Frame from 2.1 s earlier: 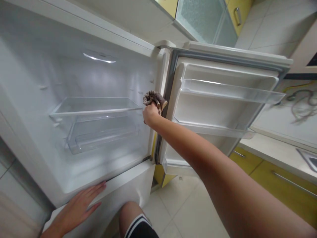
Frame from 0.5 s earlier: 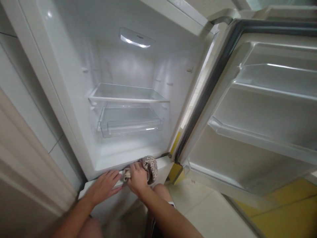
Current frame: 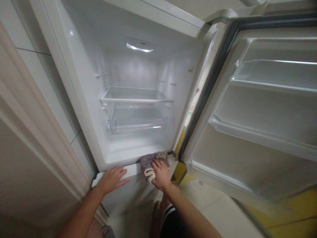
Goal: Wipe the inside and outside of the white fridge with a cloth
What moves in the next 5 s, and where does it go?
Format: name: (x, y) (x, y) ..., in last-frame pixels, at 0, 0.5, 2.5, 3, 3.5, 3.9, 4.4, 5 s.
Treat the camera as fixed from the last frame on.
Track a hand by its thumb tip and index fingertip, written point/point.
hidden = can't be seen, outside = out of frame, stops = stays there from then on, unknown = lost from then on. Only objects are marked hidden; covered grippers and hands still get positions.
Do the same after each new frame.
brown patterned cloth: (153, 163) (129, 169) hidden (82, 70) (99, 157) (112, 165) (146, 166) (119, 169)
left hand: (127, 178)/(126, 175) (115, 177)/(121, 162) unknown
right hand: (150, 178)/(150, 163) (125, 183)/(123, 173) (157, 156)/(157, 159) stops

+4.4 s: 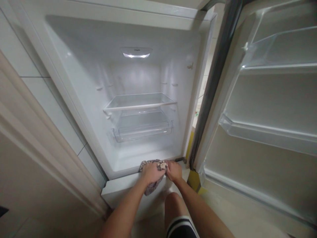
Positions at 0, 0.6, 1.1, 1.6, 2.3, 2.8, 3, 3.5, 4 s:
brown patterned cloth: (154, 173) (127, 176) (152, 174) (123, 181) (157, 173) (147, 176) (143, 177) (141, 168) (139, 157)
left hand: (163, 168)/(159, 168) (135, 177)/(132, 176) (162, 167)/(158, 167) (133, 178)/(133, 176) (163, 165)/(160, 166) unknown

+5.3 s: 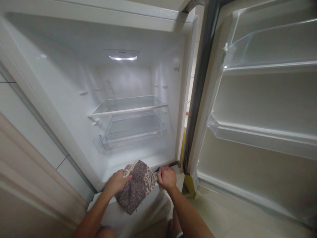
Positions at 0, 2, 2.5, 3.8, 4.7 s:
brown patterned cloth: (136, 186) (221, 225) (141, 154) (122, 171) (121, 166)
clear plastic fridge drawer: (133, 133) (138, 169) (139, 192) (143, 186) (143, 189)
left hand: (130, 176)/(126, 177) (125, 218)/(132, 198) outside/(132, 232) (132, 230)/(139, 224) (130, 235)/(137, 230)
right hand: (160, 171)/(161, 174) outside/(224, 204) (156, 161)/(150, 155) (116, 187)/(111, 180) (114, 172)/(115, 163)

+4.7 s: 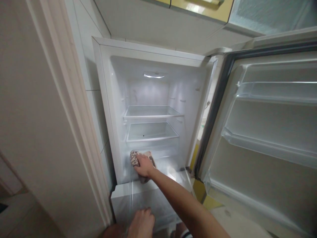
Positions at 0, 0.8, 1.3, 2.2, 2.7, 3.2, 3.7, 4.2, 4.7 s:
brown patterned cloth: (142, 163) (169, 169) (147, 166) (170, 178) (173, 160) (147, 151) (147, 173) (170, 169) (154, 151)
clear plastic fridge drawer: (158, 187) (161, 178) (162, 175) (161, 178) (161, 176) stops
left hand: (149, 224)/(154, 223) (151, 206)/(151, 208) (154, 201)/(153, 203) (154, 204)/(155, 206) (155, 203)/(155, 207) (154, 203)/(155, 205) (156, 200)/(156, 201) (155, 200)/(155, 205) (155, 201)/(155, 204)
right hand: (136, 167)/(136, 160) (176, 172)/(169, 166) (141, 177)/(136, 177) (170, 187)/(164, 175) (174, 164)/(174, 155) (143, 152)/(144, 147) (148, 180)/(144, 179) (175, 171)/(170, 168) (152, 152)/(150, 147)

